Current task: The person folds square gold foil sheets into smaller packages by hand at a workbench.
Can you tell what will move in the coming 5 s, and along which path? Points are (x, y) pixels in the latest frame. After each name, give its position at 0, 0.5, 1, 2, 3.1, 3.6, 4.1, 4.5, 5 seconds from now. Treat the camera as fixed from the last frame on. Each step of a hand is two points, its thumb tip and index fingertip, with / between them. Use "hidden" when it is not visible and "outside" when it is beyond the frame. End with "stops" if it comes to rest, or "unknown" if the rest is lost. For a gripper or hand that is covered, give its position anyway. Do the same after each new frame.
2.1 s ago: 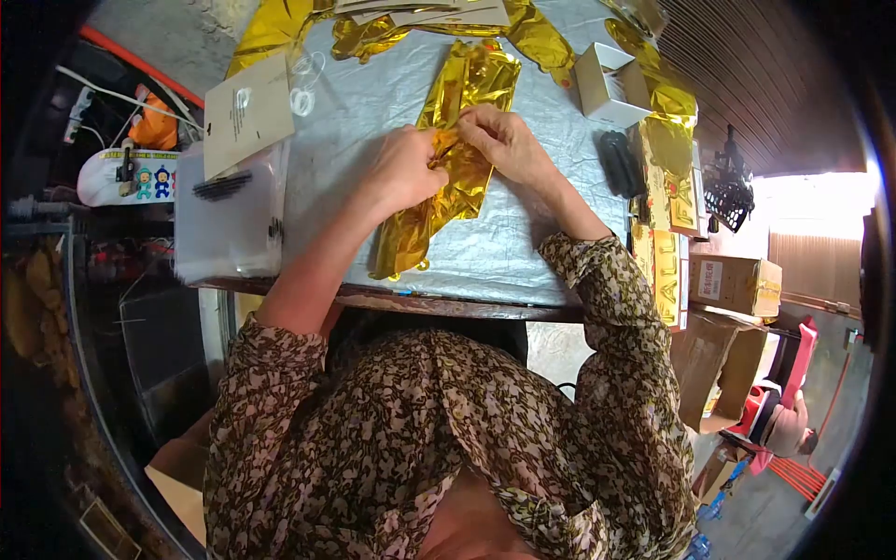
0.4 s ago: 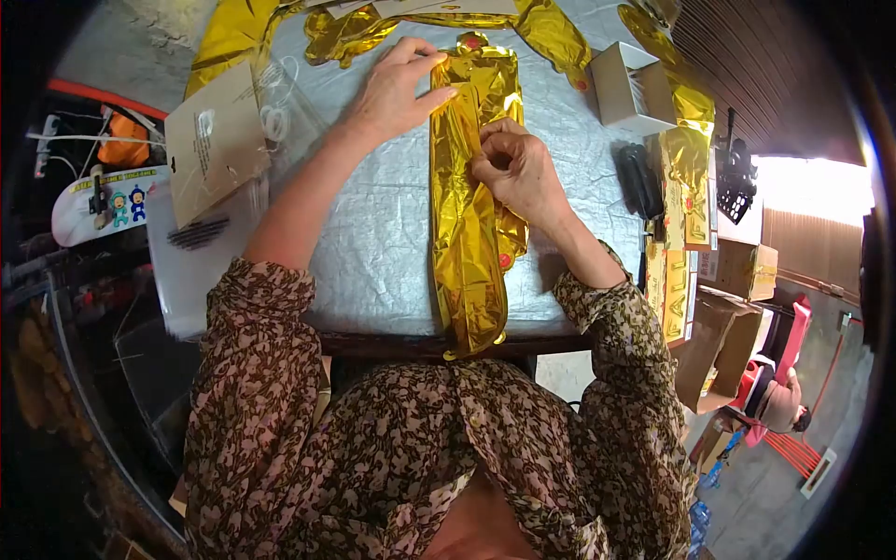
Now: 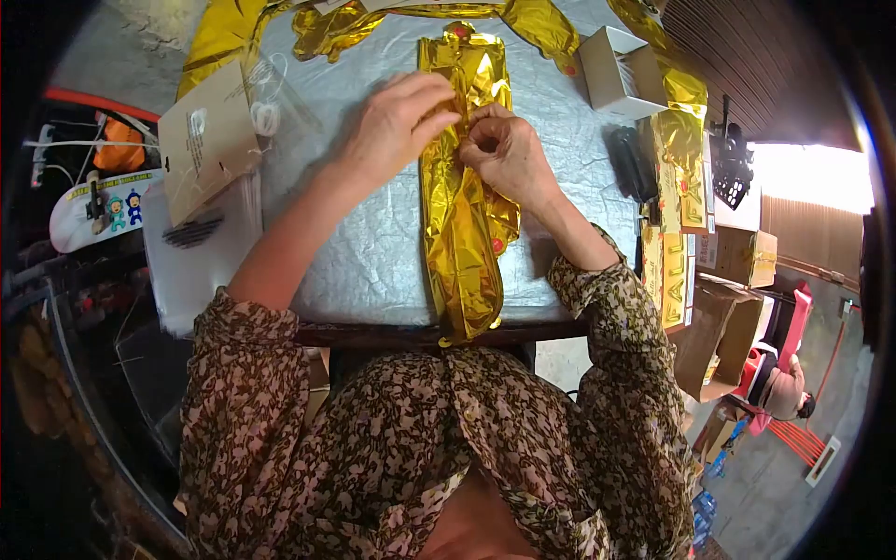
gold foil sheet: (463, 175) (464, 176) (464, 177) (459, 194) (459, 195) (462, 197) (470, 189) (476, 184) (481, 182)
left hand: (451, 116)/(447, 87) (452, 135)/(448, 102) (455, 138)/(448, 103) (458, 164)/(459, 110) (422, 331)/(448, 303) (404, 223)/(431, 213) (427, 206)/(458, 197) (429, 196)/(455, 185) (446, 200)/(460, 188)
right hand: (467, 148)/(472, 148) (470, 90)/(459, 76) (442, 58)/(439, 47) (486, 194)/(459, 169) (494, 189)/(459, 167) (491, 198)/(459, 171) (501, 191)/(467, 169) (543, 196)/(520, 171) (523, 206)/(512, 193)

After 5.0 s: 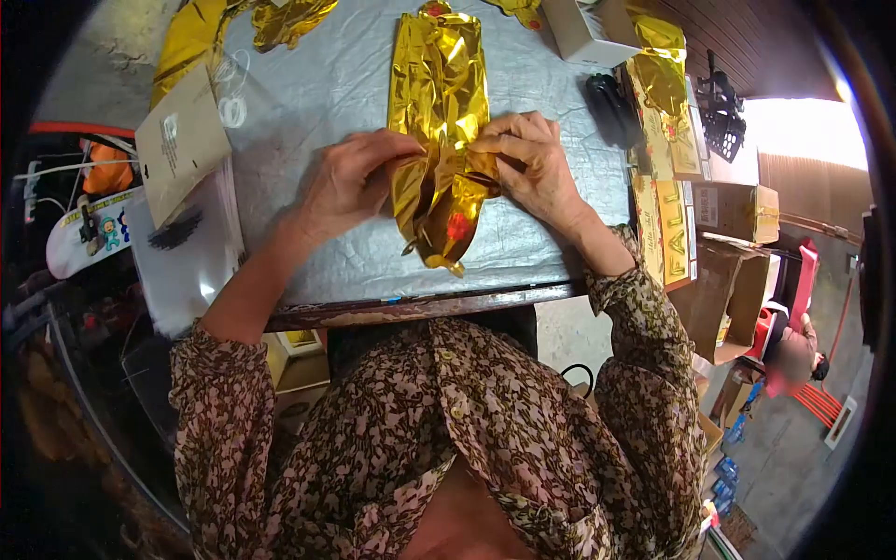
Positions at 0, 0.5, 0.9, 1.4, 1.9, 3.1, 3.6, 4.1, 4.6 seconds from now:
gold foil sheet: (441, 140) (449, 89) (447, 90) (441, 84) (431, 93) (441, 91) (450, 92) stops
left hand: (404, 162)/(415, 146) (411, 139)/(388, 151) (413, 150)/(401, 155) (410, 143)/(396, 135) (394, 144)/(381, 93) (429, 155)/(433, 100) (429, 154)/(434, 96) unknown
right hand: (493, 162)/(478, 148) (478, 175)/(484, 83) (521, 107)/(443, 64) (446, 94)/(441, 78) (445, 76)/(442, 70) (458, 141)/(461, 89) (440, 205)/(466, 129) (476, 150)/(480, 125) (483, 113)/(502, 95)

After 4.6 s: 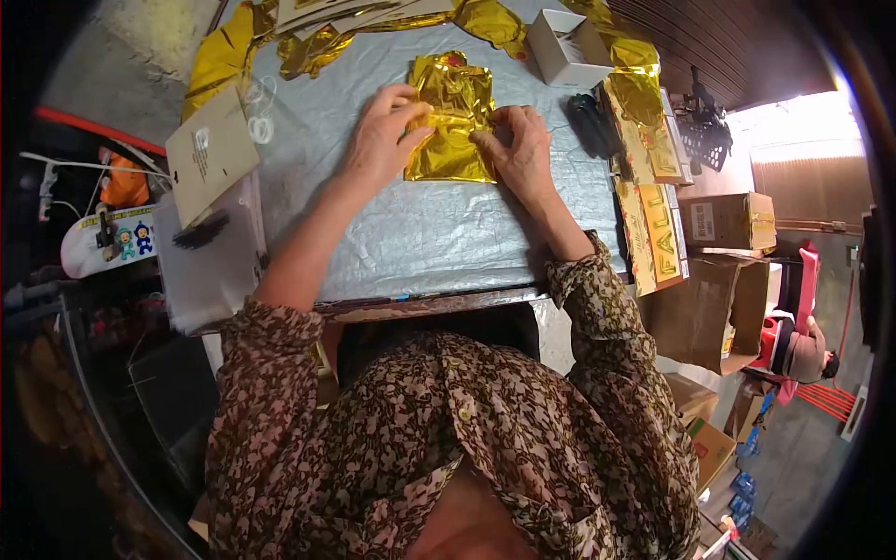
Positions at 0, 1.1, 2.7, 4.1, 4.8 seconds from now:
gold foil sheet: (451, 120) (428, 150) (423, 155) (413, 162) (416, 162)
left hand: (425, 131)/(429, 109) (418, 144)/(424, 132) (424, 126)/(441, 102) (403, 135)/(429, 110) (365, 191)/(379, 183)
right hand: (479, 133)/(495, 117) (475, 169)/(489, 170) (460, 207)/(443, 200) (466, 174)/(446, 164) (474, 175)/(449, 167)

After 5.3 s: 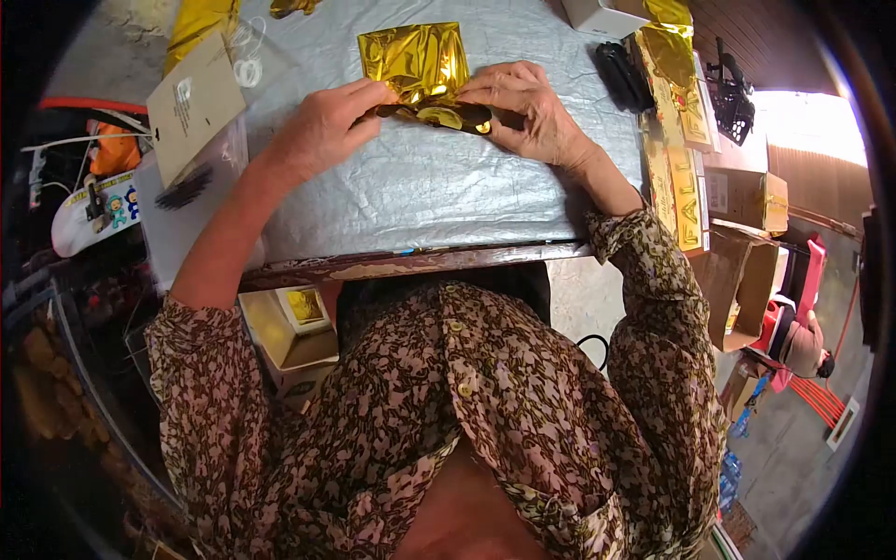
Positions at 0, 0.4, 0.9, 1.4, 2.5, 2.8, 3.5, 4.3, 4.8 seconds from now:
left hand: (368, 121)/(378, 105) (373, 125)/(370, 98) (375, 111)/(369, 107) (385, 106)/(364, 107) (384, 103)/(360, 112) (384, 102)/(359, 112) (383, 102)/(362, 112) (368, 93)/(363, 80) (378, 113)/(365, 85)
right hand: (490, 117)/(465, 100) (475, 116)/(472, 107) (461, 101)/(462, 96) (455, 101)/(457, 95) (462, 91)/(470, 92) (468, 88)/(474, 91) (431, 136)/(426, 75) (428, 143)/(420, 81) unknown

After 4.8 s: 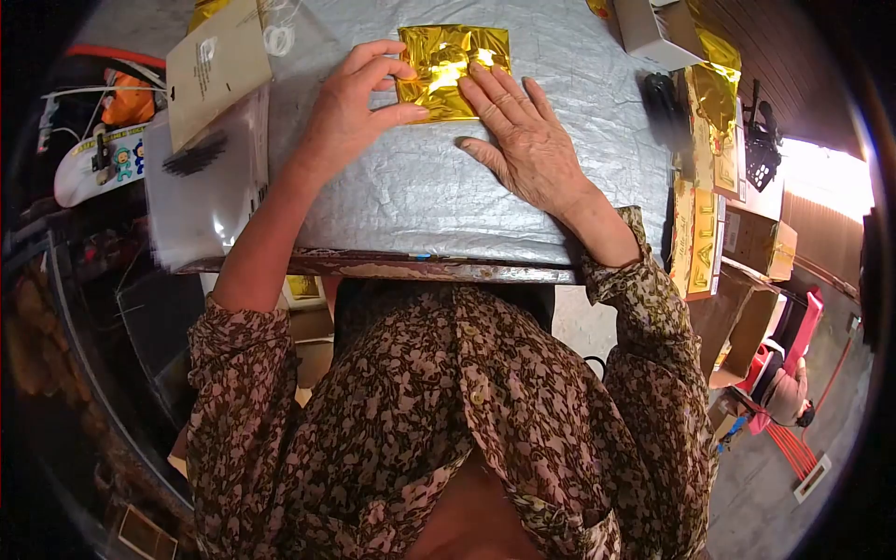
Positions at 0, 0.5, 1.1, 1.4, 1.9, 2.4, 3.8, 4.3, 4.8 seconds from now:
gold foil sheet: (452, 71) (456, 70) (437, 97) (448, 111) (470, 138) (479, 171) (437, 45) (464, 60) (458, 108)
left hand: (417, 107)/(408, 74) (403, 123)/(410, 114) (351, 36)/(395, 42) (399, 41)/(437, 53) (438, 75)/(451, 69) (485, 105)/(488, 103) (522, 145)/(520, 139) (466, 171)/(472, 157) (383, 123)/(409, 99)

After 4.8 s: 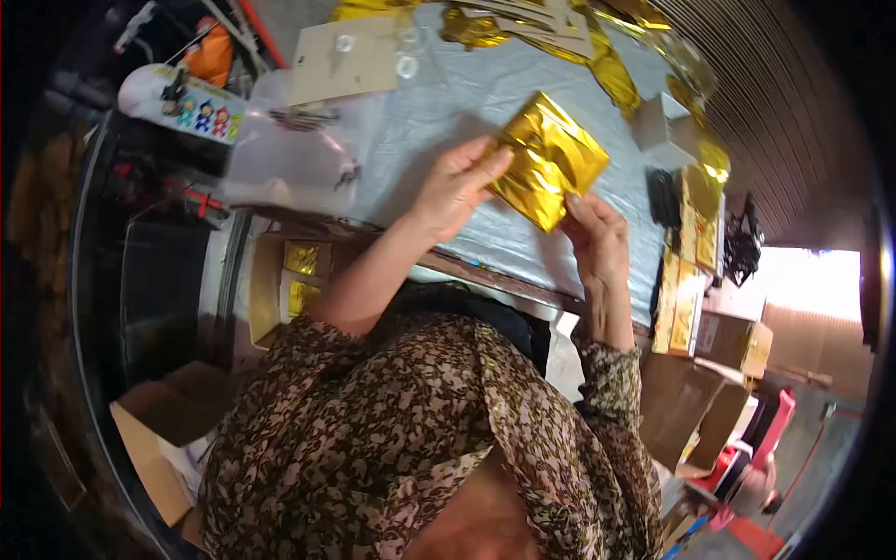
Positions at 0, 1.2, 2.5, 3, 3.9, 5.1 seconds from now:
gold foil sheet: (547, 161) (593, 189) (727, 233) (693, 183) (677, 174) (572, 115)
clear plastic bag with cardboard insert: (363, 60) (379, 64) (535, 170) (543, 170) (474, 100) (507, 142)
left hand: (504, 152)/(522, 144) (382, 98)/(393, 77) (568, 260)/(606, 276) (547, 202)/(513, 171) (458, 65)/(442, 46) (541, 196)/(549, 173)
right hand: (573, 199)/(566, 199) (614, 228)/(608, 222) (714, 284)/(717, 258) (699, 230)/(694, 200) (683, 226)/(679, 207) (585, 145)/(574, 141)

